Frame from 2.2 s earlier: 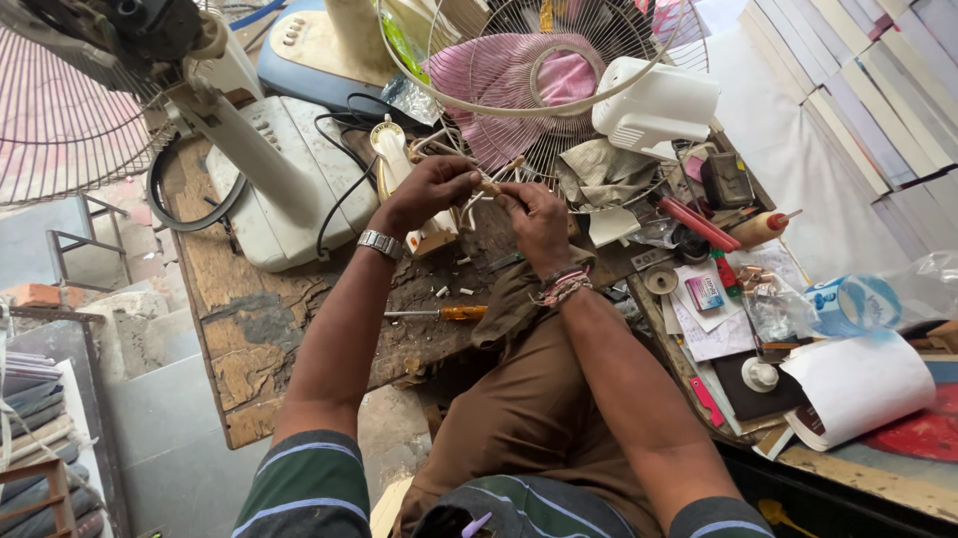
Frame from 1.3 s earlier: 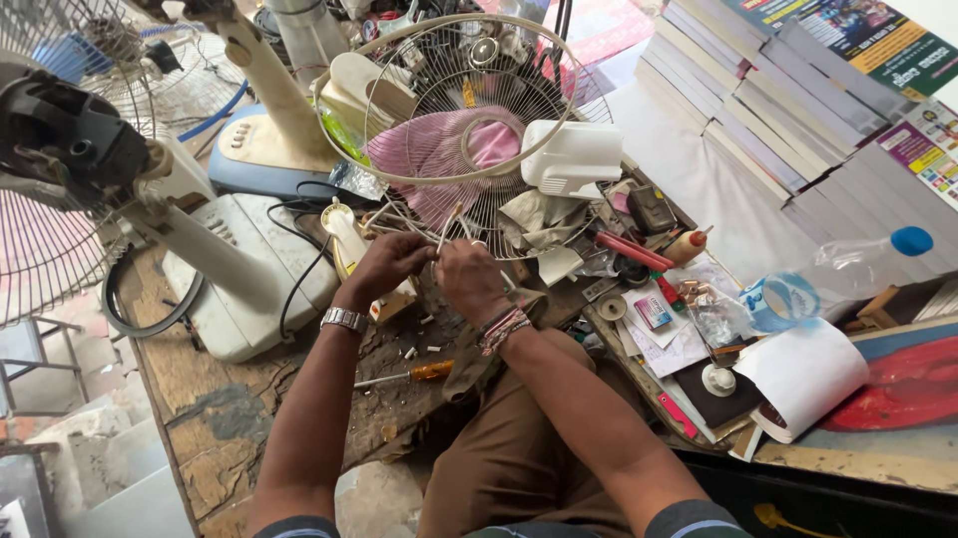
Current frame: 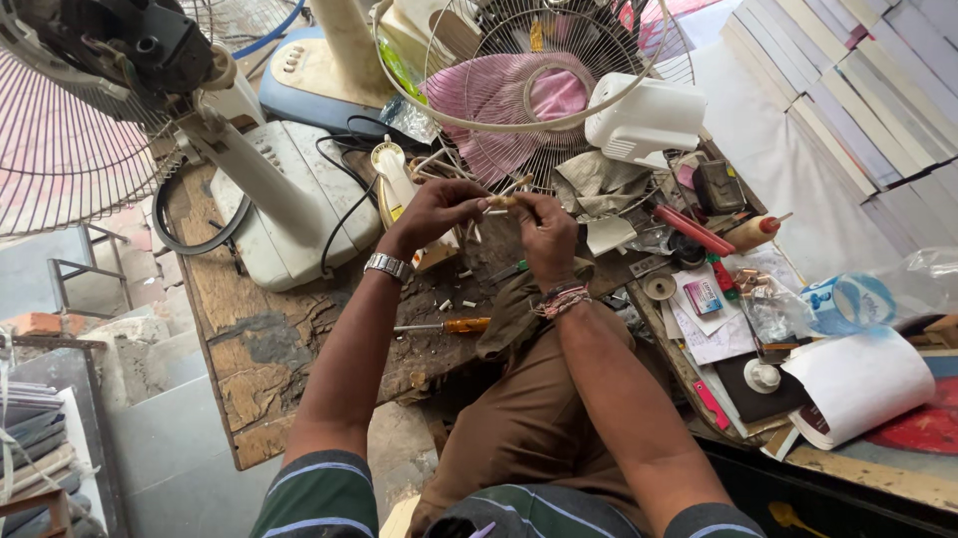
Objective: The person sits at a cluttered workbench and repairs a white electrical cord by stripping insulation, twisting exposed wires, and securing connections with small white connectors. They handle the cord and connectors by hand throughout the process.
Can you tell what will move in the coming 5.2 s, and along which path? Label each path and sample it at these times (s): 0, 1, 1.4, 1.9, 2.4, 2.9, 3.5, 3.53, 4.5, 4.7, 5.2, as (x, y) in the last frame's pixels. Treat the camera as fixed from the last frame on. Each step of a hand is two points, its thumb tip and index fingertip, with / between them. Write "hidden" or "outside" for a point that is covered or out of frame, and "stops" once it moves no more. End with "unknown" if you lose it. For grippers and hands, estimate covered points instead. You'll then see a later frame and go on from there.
white electrical cord: (494, 202) (500, 199) (490, 182) (493, 186) (495, 193) (495, 203) (491, 196) (490, 193) (490, 179) (486, 177) (497, 190)
small green-handled knife: (512, 269) (512, 269) (512, 269) (525, 235) (539, 200) (512, 214) (516, 213) (518, 211) (557, 207) (560, 201) (546, 203)
left hand: (484, 205)/(492, 202) (486, 212)/(492, 198) (473, 190)/(482, 188) (474, 195)/(484, 189) (485, 202)/(477, 195) (495, 204)/(479, 203) (490, 204)/(483, 196) (490, 207)/(484, 197) (482, 182)/(487, 182) (483, 186)/(480, 186) (486, 195)/(481, 199)
right hand: (516, 206)/(517, 194) (536, 197)/(540, 179) (527, 234)/(528, 224) (517, 273)/(513, 268) (542, 208)/(550, 200) (504, 223)/(514, 195) (506, 224)/(515, 203) (506, 223)/(516, 204) (535, 204)/(542, 203) (539, 203)/(538, 199) (528, 207)/(529, 198)

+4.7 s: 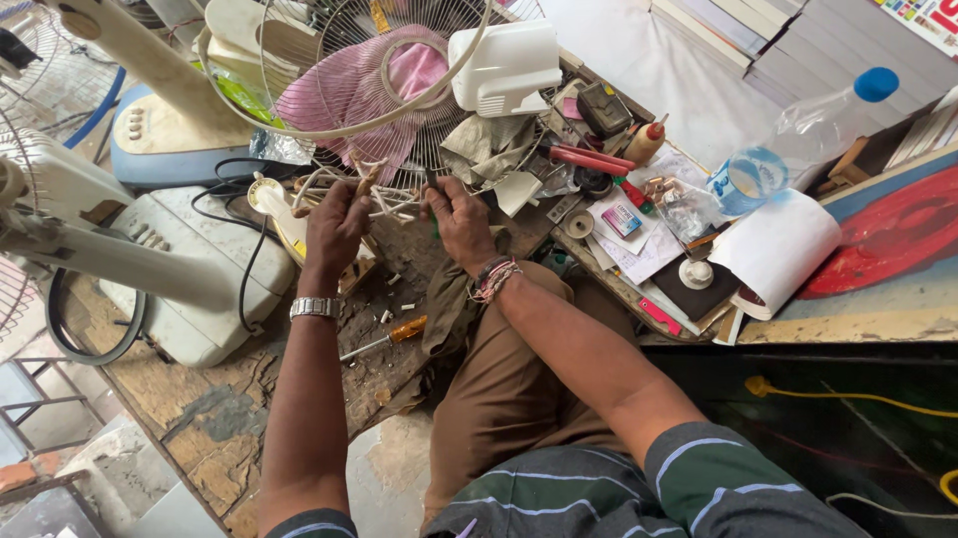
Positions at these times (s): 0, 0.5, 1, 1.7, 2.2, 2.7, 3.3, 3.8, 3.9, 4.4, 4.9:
white electrical cord: (368, 185) (386, 194) (380, 195) (382, 199) (378, 197) (381, 199) (375, 199) (374, 199) (374, 197) (377, 201) (391, 200)
small green-handled knife: (431, 190) (419, 197) (399, 206) (400, 204) (382, 203) (383, 207) (375, 209) (371, 212) (374, 217) (391, 244) (407, 272)
left hand: (367, 195)/(367, 196) (375, 203)/(374, 208) (378, 204)/(373, 207) (387, 216)/(380, 208) (386, 215)/(383, 213) (380, 212)/(375, 209) (377, 215)/(377, 209) (387, 229)/(385, 218) (387, 228)/(387, 216) (369, 209)/(366, 206) (381, 214)/(376, 202)
right hand: (429, 193)/(428, 189) (420, 201)/(418, 191) (405, 215)/(405, 182) (409, 209)/(411, 194) (398, 221)/(396, 196) (399, 214)/(395, 194) (396, 212)/(391, 192) (401, 217)/(391, 198) (398, 217)/(385, 199) (410, 233)/(400, 214) (416, 200)/(414, 216)

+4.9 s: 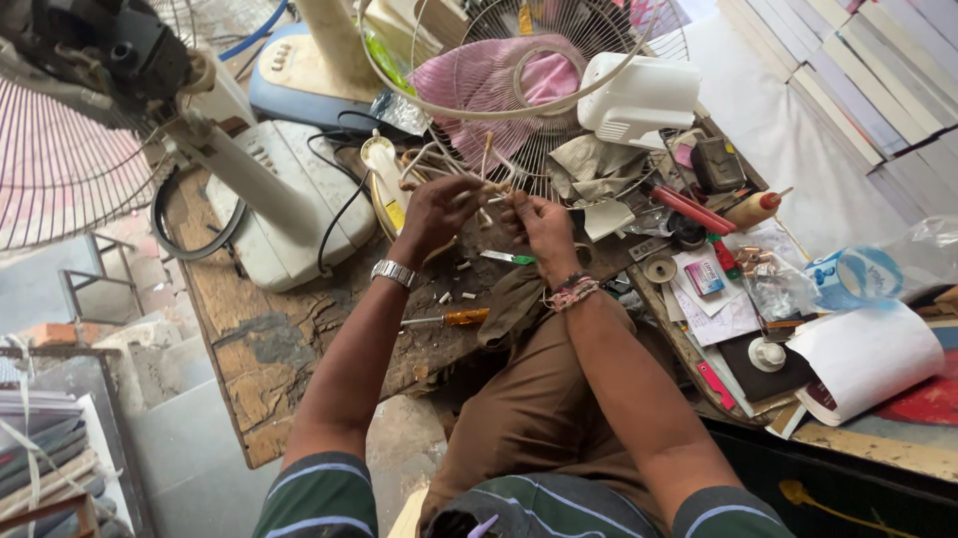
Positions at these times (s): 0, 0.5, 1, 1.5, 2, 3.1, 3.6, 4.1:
white electrical cord: (495, 190) (503, 211) (502, 205) (495, 202) (497, 202) (487, 204) stops
left hand: (484, 200)/(483, 188) (497, 226)/(491, 215) (491, 218)/(490, 210) (484, 217)/(471, 215) (486, 219)/(475, 212) (484, 225)/(467, 223) (481, 217)/(473, 210) (484, 214)/(477, 210)
right hand: (517, 197)/(508, 212) (515, 200)/(513, 200) (525, 199)/(519, 200) (515, 199)/(504, 195) (513, 208)/(512, 196) (491, 217)/(502, 212) (518, 202)/(520, 188) (503, 205)/(505, 188)

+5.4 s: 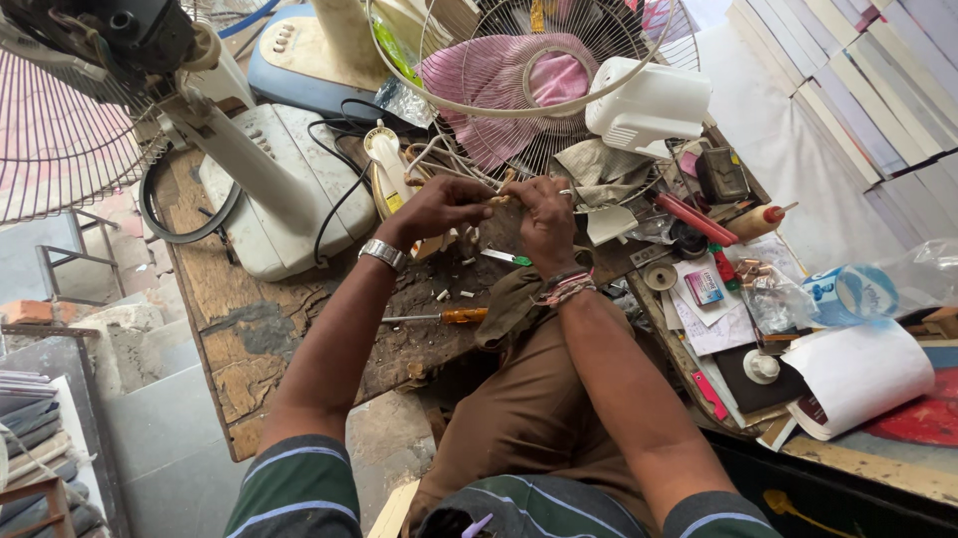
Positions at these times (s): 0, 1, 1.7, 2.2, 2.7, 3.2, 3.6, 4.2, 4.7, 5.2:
white electrical cord: (498, 197) (480, 175) (481, 197) (472, 190) (493, 174) (479, 163) (489, 179) (497, 181) (490, 182) (487, 180)
small green-handled knife: (507, 257) (507, 257) (507, 257) (507, 257) (507, 257) (507, 257) (512, 235) (519, 200) (501, 187) (493, 185)
left hand: (492, 212)/(498, 202) (461, 160)/(473, 155) (456, 99)/(464, 127) (457, 74)/(459, 108) (475, 139)/(478, 134) (461, 130)/(455, 137) (486, 160)/(482, 162) (497, 162)/(483, 174) stops
right hand: (528, 202)/(506, 187) (500, 201)/(507, 193) (489, 212)/(494, 217) (480, 208)/(495, 227) (520, 204)/(518, 184) (505, 263)/(505, 245) (505, 250)/(507, 237) (529, 204)/(531, 197) (515, 203)/(516, 187) (507, 197)/(506, 181)

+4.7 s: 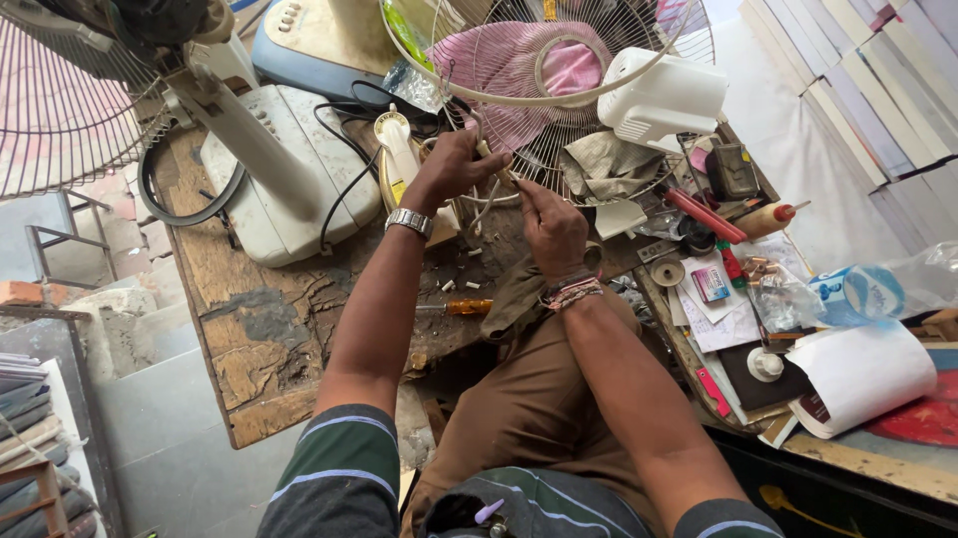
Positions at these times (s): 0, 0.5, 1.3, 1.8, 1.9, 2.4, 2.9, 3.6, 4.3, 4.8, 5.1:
small green-handled knife: (515, 178) (508, 175) (503, 172) (500, 175) (500, 176) (503, 182) (501, 177) (502, 179) (497, 187) (495, 248) (505, 253)
right hand: (522, 196)/(523, 180) (514, 190)/(514, 173) (512, 187)/(510, 169) (511, 190)/(506, 171) (508, 193)/(505, 174) (513, 194)/(513, 178) (508, 191)/(507, 173) (509, 195)/(510, 175) (502, 203)/(500, 185) (507, 231)/(508, 230) (526, 207)/(521, 209)

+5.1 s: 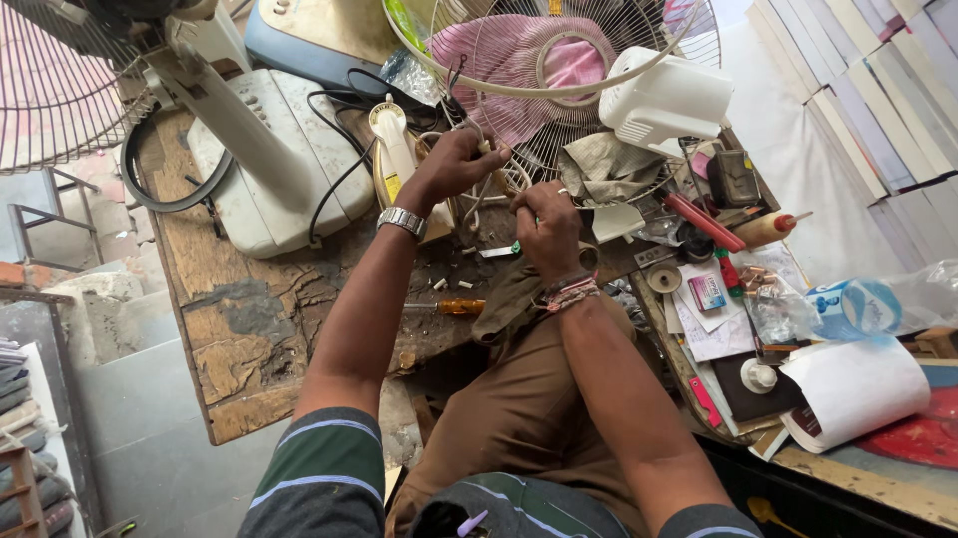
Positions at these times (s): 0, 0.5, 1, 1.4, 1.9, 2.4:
white electrical cord: (503, 176) (498, 161) (492, 153) (495, 160) (512, 160) (501, 169)
left hand: (509, 154)/(491, 166) (513, 166)/(493, 172) (499, 160)/(491, 164) (501, 163)/(504, 163) (510, 168)/(517, 165) (498, 174)/(504, 172)
right hand: (526, 203)/(521, 205) (511, 187)/(514, 176) (504, 180)/(511, 178) (508, 184)/(519, 175) (520, 184)/(530, 181) (512, 191)/(522, 190)

